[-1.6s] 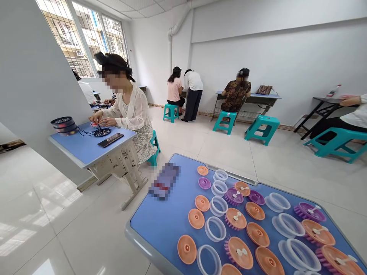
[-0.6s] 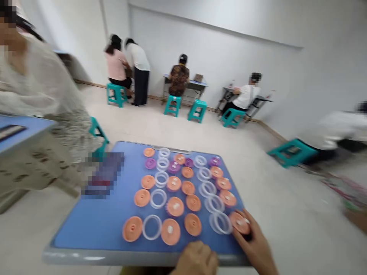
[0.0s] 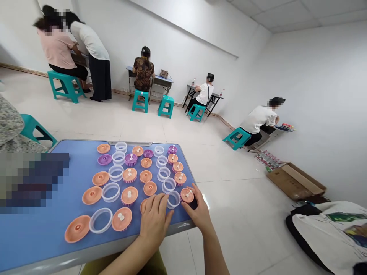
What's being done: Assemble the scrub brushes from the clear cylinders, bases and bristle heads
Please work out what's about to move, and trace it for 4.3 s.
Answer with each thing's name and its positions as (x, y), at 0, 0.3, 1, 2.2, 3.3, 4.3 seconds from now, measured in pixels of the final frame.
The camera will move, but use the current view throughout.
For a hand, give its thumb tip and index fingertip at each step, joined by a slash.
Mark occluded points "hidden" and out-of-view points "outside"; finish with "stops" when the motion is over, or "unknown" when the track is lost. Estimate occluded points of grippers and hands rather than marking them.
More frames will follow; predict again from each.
orange brush head with pink bristles: (187, 196) (186, 196) (190, 204) (185, 216) (185, 219) (185, 226)
clear plastic cylinder: (173, 199) (173, 199) (173, 207) (170, 219) (170, 220) (172, 228)
left hand: (170, 205)/(169, 196) (171, 203)/(170, 194) (175, 215)/(176, 198) (179, 225)/(182, 210) (178, 228)/(179, 210) (177, 235)/(181, 216)
right hand: (183, 201)/(191, 183) (183, 202)/(189, 184) (188, 213)/(193, 198) (183, 222)/(179, 217) (181, 229)/(178, 211) (189, 217)/(178, 221)

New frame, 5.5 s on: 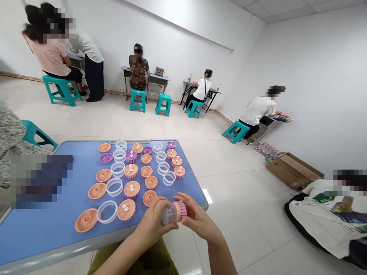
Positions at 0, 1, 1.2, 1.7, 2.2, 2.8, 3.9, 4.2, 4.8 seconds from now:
orange brush head with pink bristles: (181, 210) (181, 213) (182, 210) (186, 203) (180, 205) (181, 204) (181, 207) (180, 208) (183, 214)
clear plastic cylinder: (169, 215) (170, 217) (171, 214) (175, 202) (170, 205) (170, 203) (168, 208) (167, 209) (169, 214)
orange round base: (150, 198) (150, 198) (150, 198) (152, 197) (158, 201) (159, 203) (159, 209) (158, 210) (162, 214)
left hand: (173, 223)/(172, 209) (175, 224)/(174, 212) (174, 223)/(173, 203) (148, 202)/(154, 200) (153, 204)/(158, 203) (155, 209)/(164, 198) (164, 222)/(164, 197) (165, 221)/(163, 198) (165, 226)/(164, 201)
right hand: (180, 217)/(175, 198) (175, 221)/(172, 206) (176, 217)/(172, 203) (182, 207)/(180, 194) (175, 211)/(174, 197) (177, 210)/(175, 194) (175, 221)/(176, 194) (174, 223)/(176, 195) (177, 231)/(178, 199)

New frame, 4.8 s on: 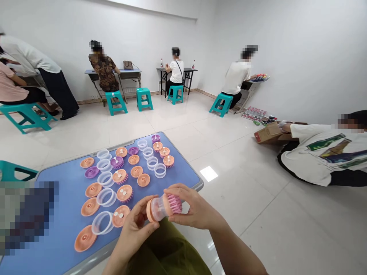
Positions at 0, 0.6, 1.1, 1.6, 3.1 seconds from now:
orange round base: (151, 211) (150, 214) (149, 214) (152, 215) (148, 219)
left hand: (157, 220)/(154, 197) (157, 222)/(154, 199) (156, 223)/(152, 200) (157, 222)/(154, 202) (152, 226)/(151, 205)
right hand: (169, 221)/(161, 192) (169, 226)/(161, 196) (167, 226)/(161, 200) (163, 213)/(163, 201) (159, 216)/(160, 205)

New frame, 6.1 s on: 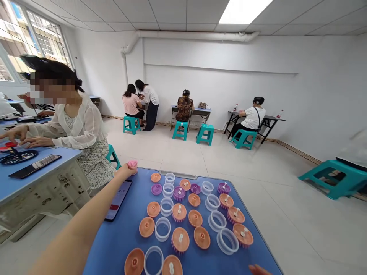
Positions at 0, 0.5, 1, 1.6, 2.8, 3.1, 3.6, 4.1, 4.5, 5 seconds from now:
orange brush head with pink bristles: (243, 235) (243, 235) (243, 230) (242, 232) outside outside outside outside outside outside
clear plastic cylinder: (228, 241) (228, 241) (228, 241) (231, 237) outside outside outside outside outside outside

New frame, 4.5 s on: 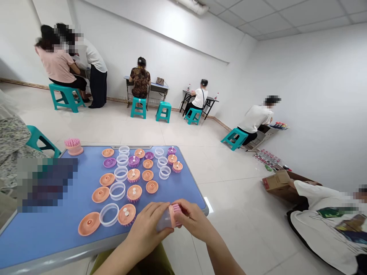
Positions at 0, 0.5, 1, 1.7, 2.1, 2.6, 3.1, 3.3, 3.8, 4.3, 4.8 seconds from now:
orange brush head with pink bristles: (175, 214) (178, 217) (186, 207) (193, 201) (187, 198) (181, 201) (176, 203) (174, 205) (174, 207) (175, 213) (173, 205)
clear plastic cylinder: (165, 219) (167, 222) (175, 207) (183, 199) (177, 197) (171, 203) (162, 205) (160, 206) (161, 207) (164, 214) (163, 208)
orange round base: (152, 187) (152, 187) (152, 187) (155, 187) (162, 193) (162, 206) (155, 207) (152, 207) (150, 208) (154, 215) (154, 209)
left hand: (169, 223)/(172, 206) (169, 226)/(173, 210) (171, 216)/(172, 192) (156, 193)/(153, 184) (158, 199)/(165, 189) (162, 218)/(164, 193) (158, 218)/(157, 194) (156, 220)/(156, 194) (157, 220)/(156, 192) (160, 221)/(164, 205) (159, 219)/(160, 196)
right hand: (174, 213)/(169, 210) (172, 224)/(169, 212) (184, 206)/(179, 200) (192, 201)/(189, 193) (185, 200)/(182, 191) (178, 208)/(176, 192) (172, 214)/(170, 196) (171, 217)/(169, 197) (171, 220)/(170, 198) (171, 230)/(169, 204) (168, 216)/(168, 189)

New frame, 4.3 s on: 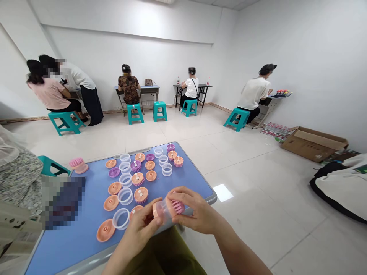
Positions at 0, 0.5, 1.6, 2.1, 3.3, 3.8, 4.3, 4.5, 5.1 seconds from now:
orange brush head with pink bristles: (175, 205) (174, 199) (174, 200) (174, 199) (93, 157) (91, 163) (90, 161) stops
clear plastic cylinder: (163, 209) (164, 203) (164, 205) (164, 205) (94, 164) (93, 168) (92, 167) stops
orange round base: (157, 212) (157, 206) (158, 209) (158, 209) (94, 169) stops
left hand: (163, 215)/(167, 200) (164, 214)/(162, 193) (164, 216)/(162, 195) (164, 215)/(162, 196) (101, 165)/(98, 164) (97, 168)/(93, 168) (98, 168)/(92, 170) (98, 170)/(94, 168) (164, 180)/(161, 170)
right hand: (173, 221)/(167, 198) (169, 209)/(167, 185) (168, 208)/(166, 195) (168, 207)/(167, 194) unknown

